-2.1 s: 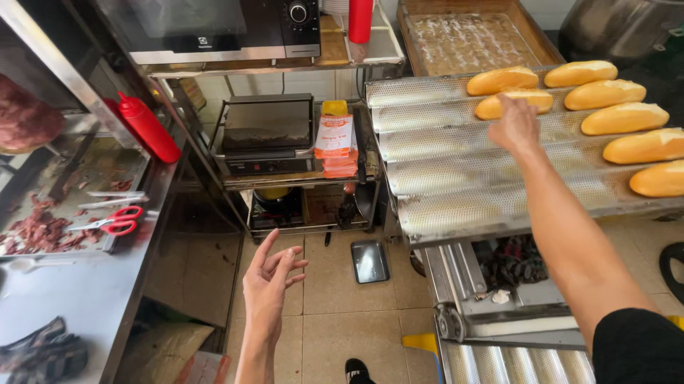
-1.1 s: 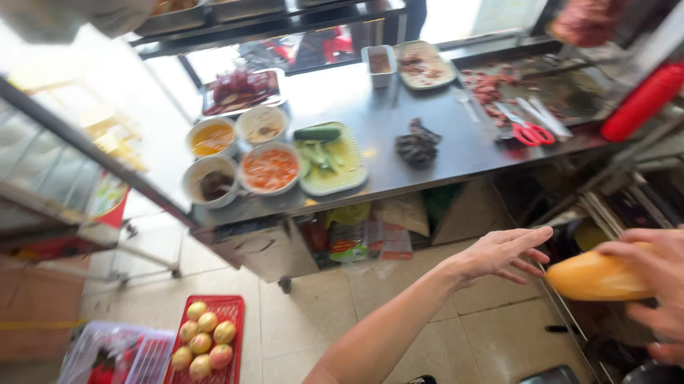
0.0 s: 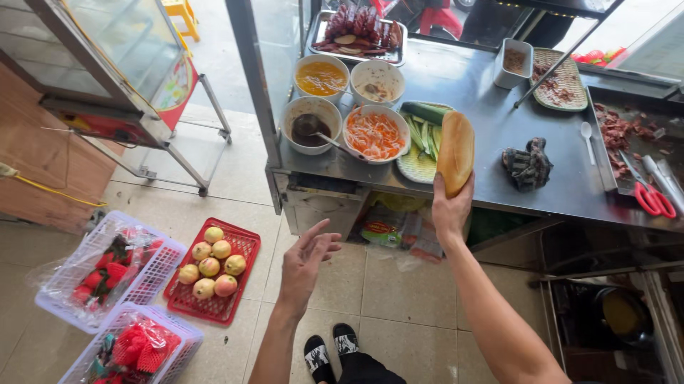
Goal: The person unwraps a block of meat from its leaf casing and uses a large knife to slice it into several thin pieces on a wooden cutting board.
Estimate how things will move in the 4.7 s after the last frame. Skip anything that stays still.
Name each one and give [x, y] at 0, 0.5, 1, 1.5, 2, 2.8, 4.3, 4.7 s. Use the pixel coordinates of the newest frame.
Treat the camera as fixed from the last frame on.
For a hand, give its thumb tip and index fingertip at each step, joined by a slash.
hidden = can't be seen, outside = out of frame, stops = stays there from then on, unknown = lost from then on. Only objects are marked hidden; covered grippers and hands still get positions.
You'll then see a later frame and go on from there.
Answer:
golden baguette: [455, 153] [476, 164] hidden hidden hidden hidden hidden hidden
left hand: [328, 238]/[329, 221] [181, 276]/[211, 257] outside outside outside outside outside outside
right hand: [437, 177]/[469, 167] [376, 174]/[392, 149] outside outside outside outside outside outside

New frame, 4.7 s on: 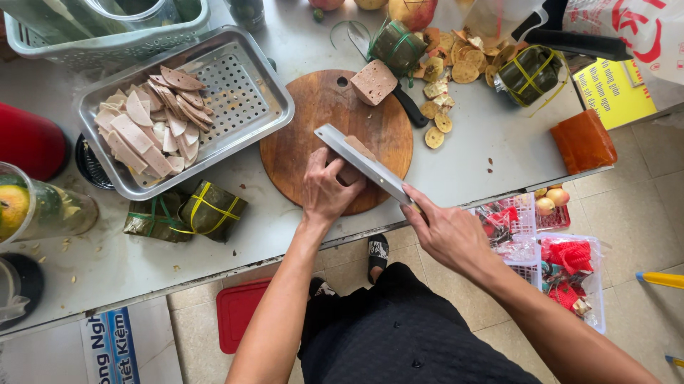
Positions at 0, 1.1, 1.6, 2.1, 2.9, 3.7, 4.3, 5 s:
large steel cleaver: [362, 163] [358, 160] [363, 168] [373, 183] [360, 166] [369, 158] [350, 169] [365, 186]
pinkish meat block, flat-sided: [354, 159] [351, 160] [352, 163] [353, 167] [353, 167] [352, 161] [342, 167] [346, 173]
left hand: [364, 179]/[348, 158] [360, 182]/[345, 161] [357, 183]/[344, 161] [360, 183]/[347, 161] [358, 185]/[344, 164] [355, 185]/[342, 162] [353, 186]/[339, 169] [355, 189]/[342, 169]
right hand: [406, 210]/[406, 184] [402, 207]/[402, 183] [404, 212]/[403, 189] [415, 226]/[414, 202] [404, 212]/[403, 189] [415, 203]/[411, 186] [397, 211]/[394, 190] [413, 227]/[408, 206]

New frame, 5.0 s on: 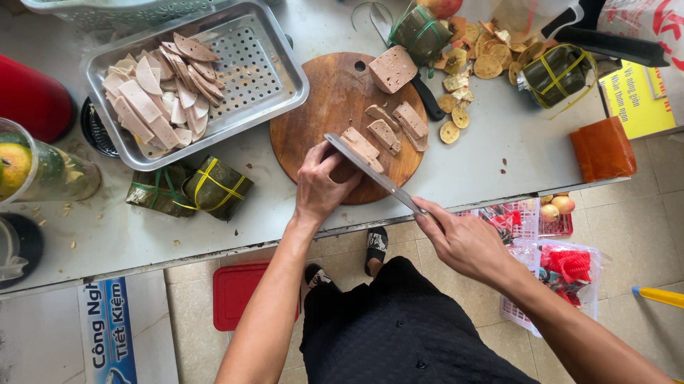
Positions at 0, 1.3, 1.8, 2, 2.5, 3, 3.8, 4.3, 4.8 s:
large steel cleaver: [371, 171] [372, 178] [360, 148] [364, 159] [362, 164] [366, 167] [392, 152] [370, 170] [369, 117]
pinkish meat block, flat-sided: [352, 157] [352, 154] [354, 146] [358, 151] [359, 151] [362, 150] [365, 121] [357, 119] [381, 114]
pinkish meat block, rounded end: [392, 69] [392, 69] [392, 69] [392, 69] [392, 69] [392, 69] [392, 69] [377, 41] [344, 122]
left hand: [359, 174]/[347, 153] [357, 174]/[339, 150] [357, 176]/[342, 155] [357, 174]/[342, 154] [357, 173]/[343, 154] [358, 174]/[346, 154] [356, 137]/[362, 129] [365, 68]/[358, 50] [334, 127]/[318, 104]
right hand: [417, 216]/[412, 194] [424, 226]/[419, 205] [410, 193]/[404, 183] [416, 206]/[412, 199] [414, 210]/[410, 201] [410, 210]/[408, 200] [418, 195]/[422, 169] [426, 197]/[410, 197] [416, 162]/[404, 159]

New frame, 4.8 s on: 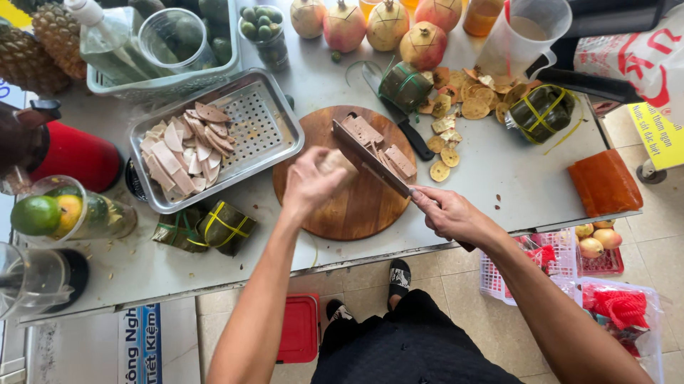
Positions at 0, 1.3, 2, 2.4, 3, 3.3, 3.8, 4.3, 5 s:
large steel cleaver: [370, 159] [358, 199] [368, 212] [355, 195] [361, 207] [369, 214] [370, 220] [371, 219] [364, 217]
pinkish meat block, rounded end: [337, 165] [336, 195] stops
left hand: [338, 168]/[325, 148] [350, 204]/[342, 192] [352, 203]/[342, 191] [349, 208]/[340, 193] [350, 209]/[342, 194] [349, 210]/[343, 195] [347, 208]/[339, 195] stops
right hand: [413, 198]/[405, 196] [405, 243]/[406, 217] [413, 252]/[413, 227] [400, 238]/[401, 216] [408, 249]/[407, 225] [412, 255]/[411, 232] [419, 264]/[417, 240] [418, 264]/[416, 240] [408, 256]/[406, 235]

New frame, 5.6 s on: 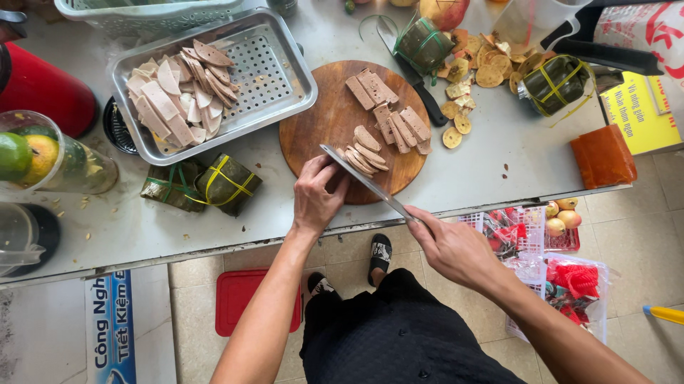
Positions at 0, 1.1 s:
right hand: [409, 222]/[405, 203] [416, 239]/[412, 219]

